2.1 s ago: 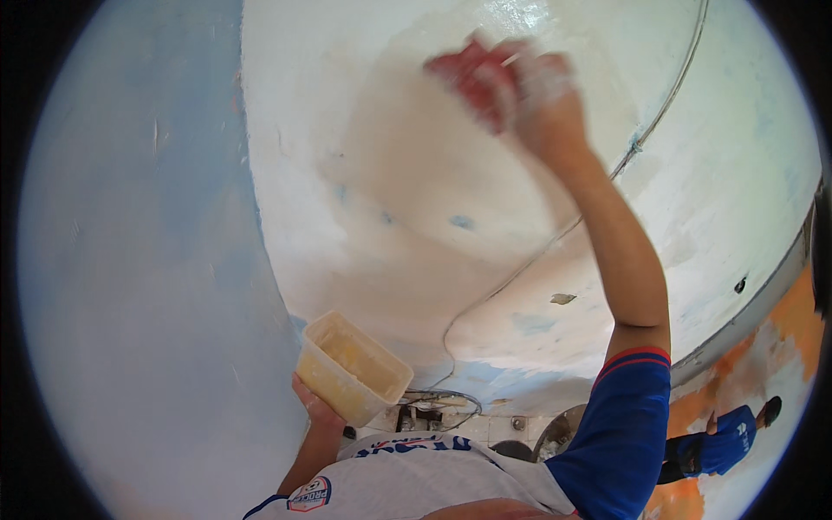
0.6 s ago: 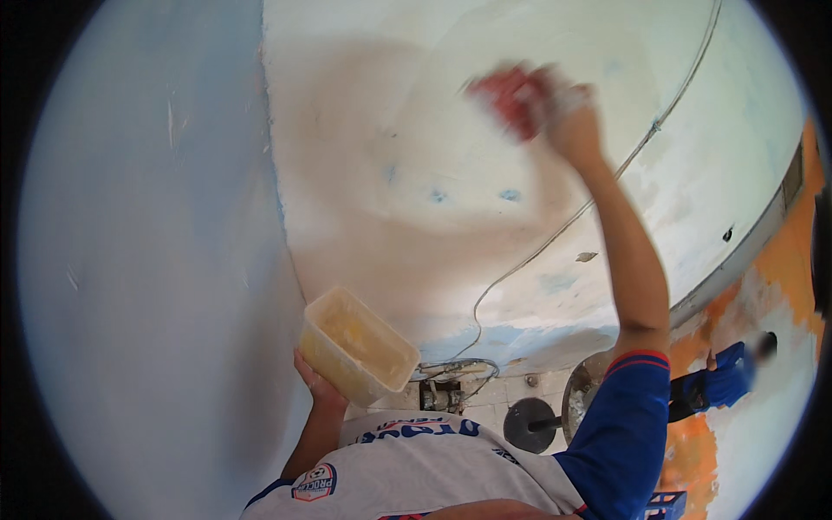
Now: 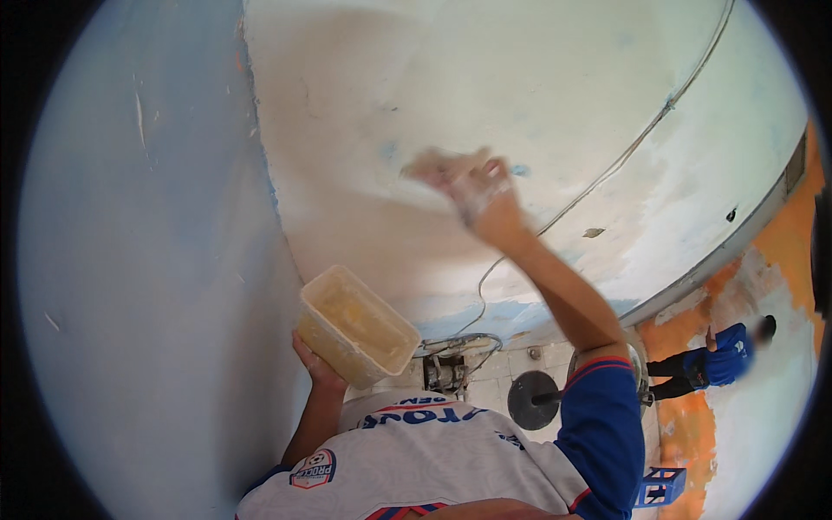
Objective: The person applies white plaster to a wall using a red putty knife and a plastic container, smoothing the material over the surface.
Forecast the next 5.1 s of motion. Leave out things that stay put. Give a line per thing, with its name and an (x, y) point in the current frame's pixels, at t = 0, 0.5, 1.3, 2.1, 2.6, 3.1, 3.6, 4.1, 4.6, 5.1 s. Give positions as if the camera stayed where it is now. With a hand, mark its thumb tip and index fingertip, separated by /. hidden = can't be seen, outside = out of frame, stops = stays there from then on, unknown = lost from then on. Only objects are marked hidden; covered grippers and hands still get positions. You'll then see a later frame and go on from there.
red putty knife: (449, 172) (417, 193) (429, 196) (470, 149) (530, 96) outside outside outside outside outside
translucent plastic plaster container: (356, 328) (343, 324) (336, 329) (371, 330) (381, 326) (368, 329) (362, 326) (354, 323) (346, 323) (344, 328)
left hand: (292, 333)/(323, 309) (281, 333)/(311, 305) (280, 331)/(306, 305) (308, 336)/(338, 309) (321, 334)/(351, 306) (308, 343)/(334, 314) (302, 340)/(329, 313) (293, 335)/(321, 309) (284, 334)/(309, 310) (283, 337)/(310, 312)
right hand: (458, 180)/(440, 171) (426, 193)/(418, 191) (437, 187)/(436, 172) (484, 146)/(469, 137) (540, 92)/(537, 76) outside outside outside outside/(606, 0) outside

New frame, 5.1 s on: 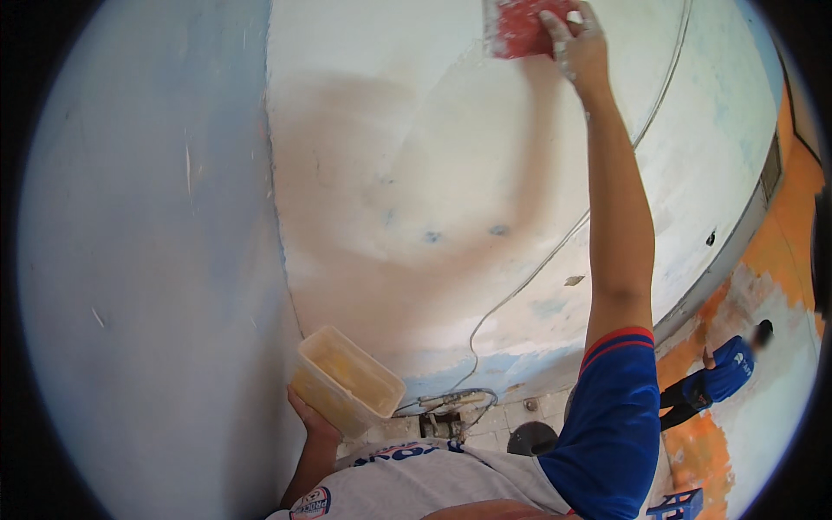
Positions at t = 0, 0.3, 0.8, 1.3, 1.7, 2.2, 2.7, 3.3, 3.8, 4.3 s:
red putty knife: (523, 26) (499, 30) (568, 25) (515, 66) (499, 88) (512, 76) (576, 52) (508, 87) (547, 70) (563, 47)
translucent plastic plaster container: (346, 381) (352, 382) (351, 377) (349, 380) (344, 381) (347, 383) (344, 387) (339, 365) (355, 352) (353, 357)
left hand: (287, 386)/(313, 365) (292, 386)/(323, 364) (292, 380)/(321, 359) (295, 384)/(323, 363) (289, 387)/(313, 366) (291, 387)/(318, 366) (289, 395)/(314, 369) (290, 378)/(314, 350) (302, 364)/(325, 339) (302, 369)/(325, 344)
right hand: (551, 12)/(557, 5) (533, 15)/(537, 6) (584, 26)/(597, 24) (545, 67)/(553, 66) (536, 84)/(539, 79) (544, 53)/(549, 36) (590, 39)/(592, 27) (558, 56)/(561, 37) (574, 53)/(580, 38) (580, 36)/(588, 21)

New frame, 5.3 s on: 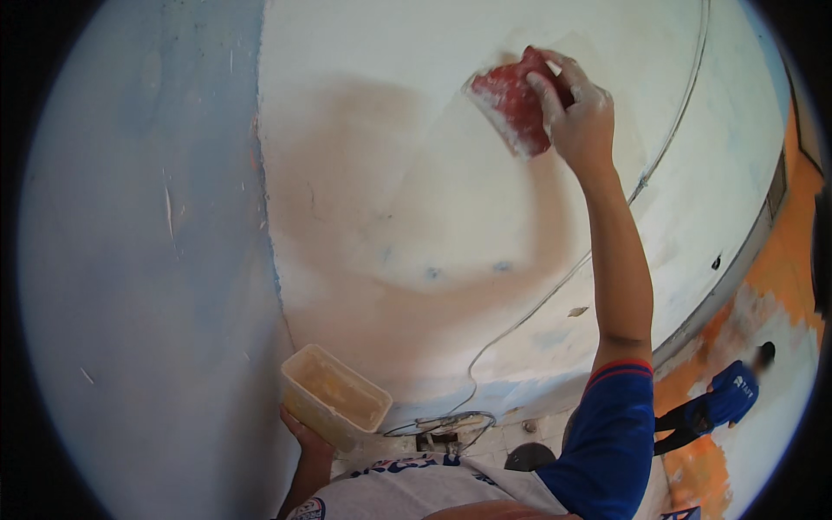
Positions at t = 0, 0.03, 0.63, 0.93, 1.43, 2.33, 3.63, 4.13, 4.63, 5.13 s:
red putty knife: (515, 101) (529, 93) (446, 353) (479, 403) (538, 402) (517, 399) (465, 376) (447, 393) (418, 405) (412, 395)
translucent plastic plaster container: (335, 396) (337, 397) (364, 404) (413, 390) (450, 409) (438, 418) (363, 373) (339, 381) (335, 389) (359, 406)
left hand: (279, 404)/(305, 383) (279, 405)/(304, 383) (307, 394)/(338, 375) (356, 390)/(384, 371) (397, 412)/(425, 385) (394, 440)/(403, 407) (305, 375)/(331, 356) (268, 373)/(302, 340) (277, 400)/(299, 364) (314, 398)/(323, 373)
right hand: (542, 74)/(548, 52) (554, 66)/(561, 46) (476, 362)/(482, 362) (486, 422)/(492, 423) (550, 420)/(551, 420) (531, 412)/(534, 392) (493, 399)/(497, 379) (478, 403)/(490, 372) (446, 410)/(456, 380) (442, 394)/(445, 373)

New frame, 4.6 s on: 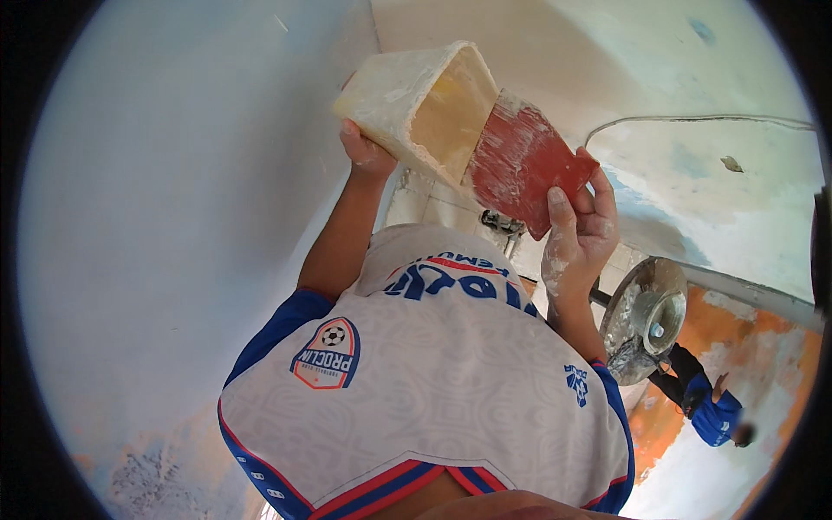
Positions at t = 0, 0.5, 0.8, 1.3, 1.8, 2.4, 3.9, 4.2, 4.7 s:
red putty knife: (523, 164) (519, 146) (535, 136) (528, 138) (587, 115) hidden hidden hidden hidden
translucent plastic plaster container: (419, 112) (446, 139) (459, 144) (456, 141) (448, 142) (451, 132) stops
left hand: (334, 122)/(377, 76) (387, 120)/(409, 90) (411, 123)/(418, 93) (405, 118)/(418, 101) (380, 120)/(420, 107) (376, 117)/(421, 101) (385, 120)/(427, 106) (384, 119)/(428, 105) (379, 121)/(421, 105)
right hand: (558, 189)/(584, 154) (559, 162)/(572, 136) (570, 156)/(576, 134) (559, 167)/(560, 134) (603, 141)/(618, 123) unknown

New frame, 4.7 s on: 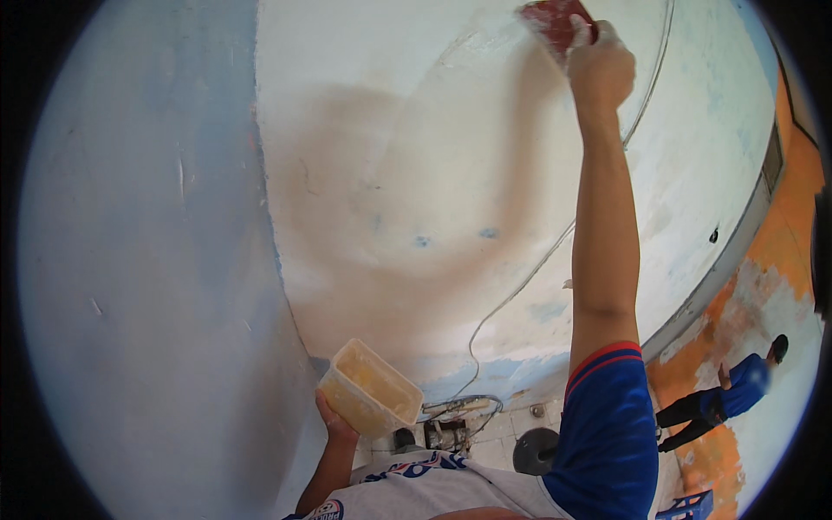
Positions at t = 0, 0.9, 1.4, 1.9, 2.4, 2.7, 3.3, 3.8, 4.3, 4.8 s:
red putty knife: (554, 25) (523, 37) (462, 71) (464, 61) (464, 64) (509, 44) (532, 36) (532, 35) (570, 28) (544, 31)
left hand: (315, 391)/(342, 374) (315, 393)/(342, 374) (315, 395)/(342, 378) (318, 395)/(345, 377) (329, 394)/(356, 375) (329, 393)/(356, 375) (323, 394)/(350, 375) (332, 390)/(358, 374) (318, 399)/(343, 383) (317, 404)/(343, 387)
right hand: (570, 21)/(578, 37) (541, 27)/(549, 42) (491, 50)/(508, 63) (487, 51)/(509, 62) (485, 56)/(508, 68) (529, 40)/(537, 54) (556, 23)/(560, 43) (559, 14)/(569, 32) (583, 15)/(588, 34) (576, 16)/(584, 31)

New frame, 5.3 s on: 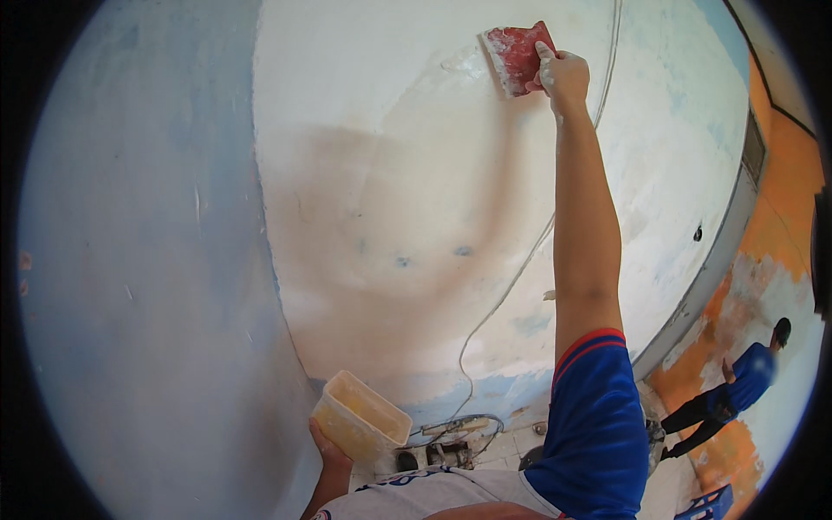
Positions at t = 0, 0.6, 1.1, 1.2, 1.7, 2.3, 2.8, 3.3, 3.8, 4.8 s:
red putty knife: (517, 57) (518, 68) (511, 60) (515, 55) (530, 43) (522, 45) (517, 60) (523, 49) (510, 55) (533, 58)
translucent plastic plaster container: (364, 414) (362, 414) (362, 415) (363, 415) (366, 412) (364, 394) (374, 396) (377, 397) (387, 387) (369, 394)
right hand: (531, 47)/(532, 66) (535, 53)/(539, 75) (525, 40)/(537, 56) (524, 38)/(538, 53) (538, 25)/(545, 43) (537, 25)/(549, 41) (530, 36)/(541, 55) (536, 24)/(546, 45) (528, 34)/(540, 56) (549, 38)/(556, 59)

